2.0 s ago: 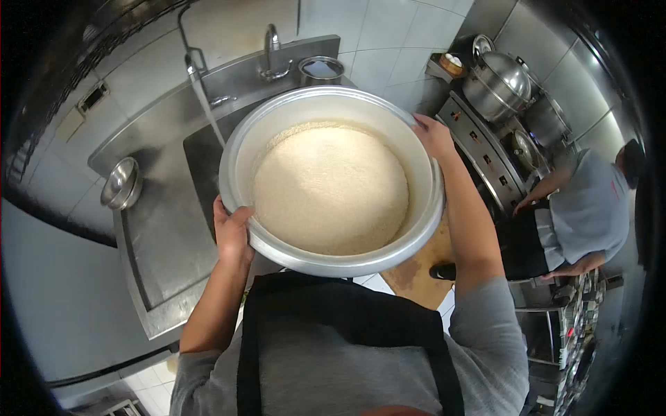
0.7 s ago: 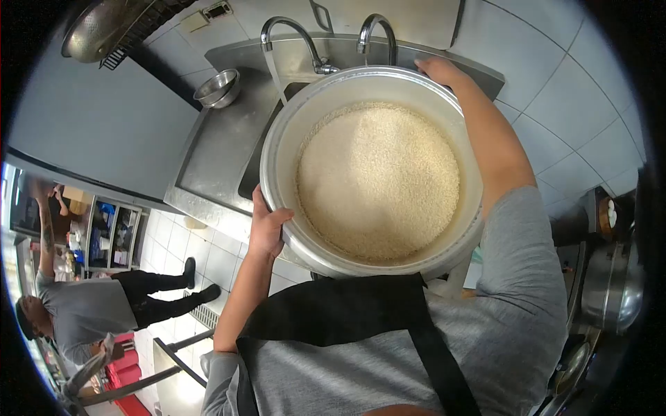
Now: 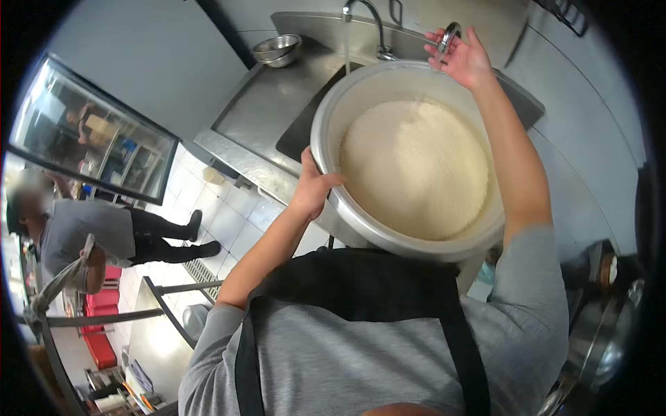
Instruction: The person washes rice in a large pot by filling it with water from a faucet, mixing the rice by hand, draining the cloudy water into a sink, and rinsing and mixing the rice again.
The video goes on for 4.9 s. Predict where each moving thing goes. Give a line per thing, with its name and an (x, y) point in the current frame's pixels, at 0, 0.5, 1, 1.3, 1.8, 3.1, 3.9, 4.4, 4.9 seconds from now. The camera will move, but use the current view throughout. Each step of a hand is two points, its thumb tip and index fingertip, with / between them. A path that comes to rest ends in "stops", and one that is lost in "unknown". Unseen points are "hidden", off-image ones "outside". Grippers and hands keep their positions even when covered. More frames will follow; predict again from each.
curved chrome faucet spout: (452, 31) (467, 37) stops
left hand: (343, 178)/(321, 143) (344, 178)/(325, 149) (348, 157)/(351, 105) (363, 180)/(374, 170) (368, 173)/(375, 164) (381, 176)/(395, 158) (381, 179)/(394, 156) (382, 181)/(391, 155) (380, 186)/(389, 163)
right hand: (467, 28)/(436, 29) (459, 99)/(453, 99) (436, 87)/(436, 98) (443, 112)/(441, 108) (446, 115)/(437, 116) (444, 99)/(441, 105) (442, 113)/(438, 112) (443, 117)/(437, 113) (445, 92)/(438, 98)

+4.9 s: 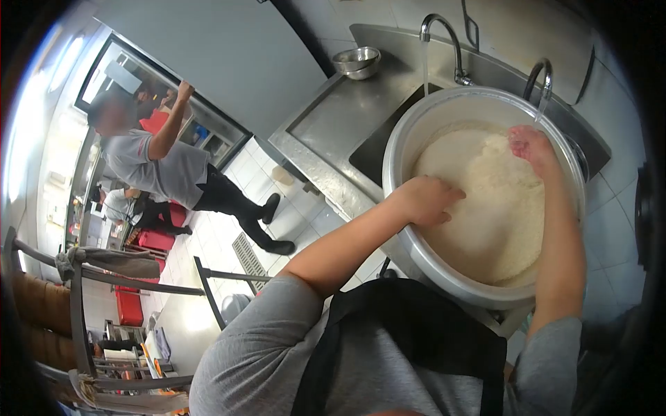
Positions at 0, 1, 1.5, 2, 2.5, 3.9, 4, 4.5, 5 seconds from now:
right hand: (520, 126)/(513, 132) (526, 132)/(527, 139) (527, 153)/(525, 153) (517, 154)/(514, 151) (515, 148)/(514, 143) (519, 157)/(514, 152) stops

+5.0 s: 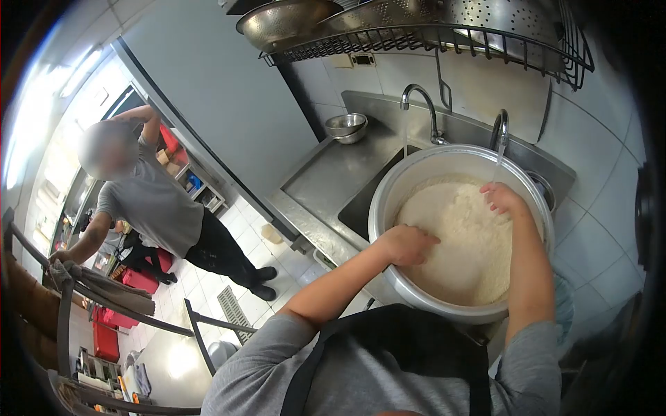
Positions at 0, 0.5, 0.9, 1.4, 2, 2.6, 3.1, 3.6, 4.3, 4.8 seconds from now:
left hand: (423, 261)/(434, 242) (423, 262)/(435, 242) (424, 261)/(439, 245) (423, 260)/(437, 243) (458, 218)/(458, 219) (429, 237)/(437, 225) (419, 239)/(423, 227) (417, 242)/(422, 227) (417, 242)/(422, 226) (417, 246)/(423, 232)
right hand: (487, 199)/(483, 194) (488, 200)/(484, 196) (485, 182)/(485, 191) (486, 175)/(486, 187) (481, 177)/(478, 179) (479, 189)/(477, 194) (485, 175)/(482, 184) (487, 197)/(483, 194) (484, 198)/(481, 194) (484, 180)/(481, 185)

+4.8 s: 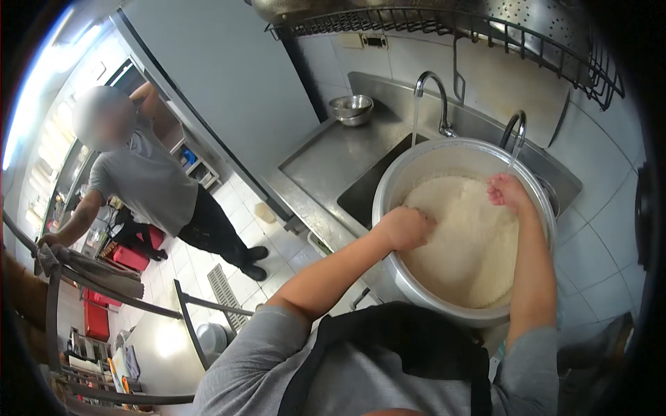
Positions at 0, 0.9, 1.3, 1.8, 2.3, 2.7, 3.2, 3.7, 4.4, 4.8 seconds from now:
left hand: (423, 241)/(429, 227) (422, 241)/(426, 229) (425, 241)/(430, 229) (424, 243)/(427, 231) (424, 243)/(429, 228) (413, 203)/(407, 171) (400, 197)/(394, 173) (394, 197)/(395, 168) (392, 201)/(392, 172) (391, 201)/(388, 170)
right hand: (493, 179)/(490, 184) (490, 185)/(487, 185) (494, 168)/(490, 174) (502, 172)/(496, 176) (492, 172)/(484, 172) (508, 169)/(501, 168) (500, 162)/(491, 165) (508, 189)/(509, 192) (430, 263)/(425, 250) (453, 299)/(450, 273)

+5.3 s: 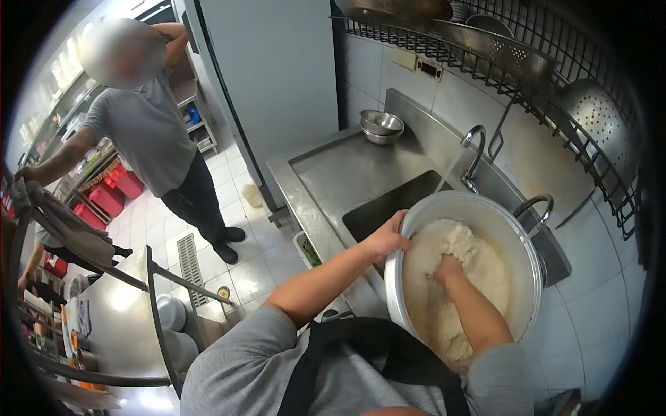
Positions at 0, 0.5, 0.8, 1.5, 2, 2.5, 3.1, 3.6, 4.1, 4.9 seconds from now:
right hand: (432, 273)/(441, 263) (471, 265)/(484, 252) (470, 315)/(480, 297) (444, 229)/(457, 230) (493, 261)/(490, 258) (411, 300)/(413, 291) (439, 324)/(441, 313) (487, 281)/(490, 286) (474, 284)/(458, 293) (459, 338)/(455, 308)

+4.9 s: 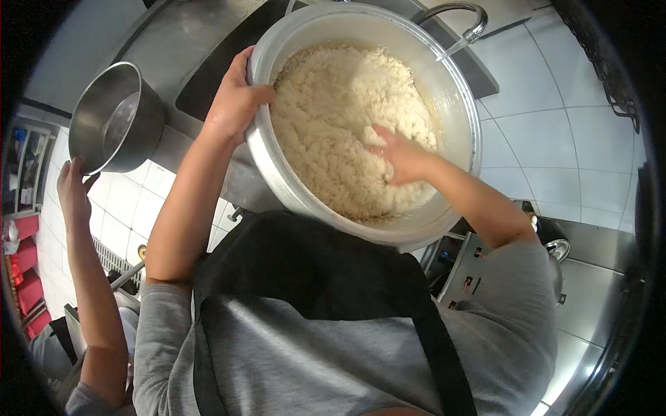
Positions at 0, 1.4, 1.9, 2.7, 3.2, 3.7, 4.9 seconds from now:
right hand: (390, 183)/(370, 148) (374, 87)/(379, 75) (303, 47)/(302, 51) (318, 172)/(317, 155) (394, 111)/(401, 111) (386, 77)/(372, 84) (310, 134)/(321, 122)

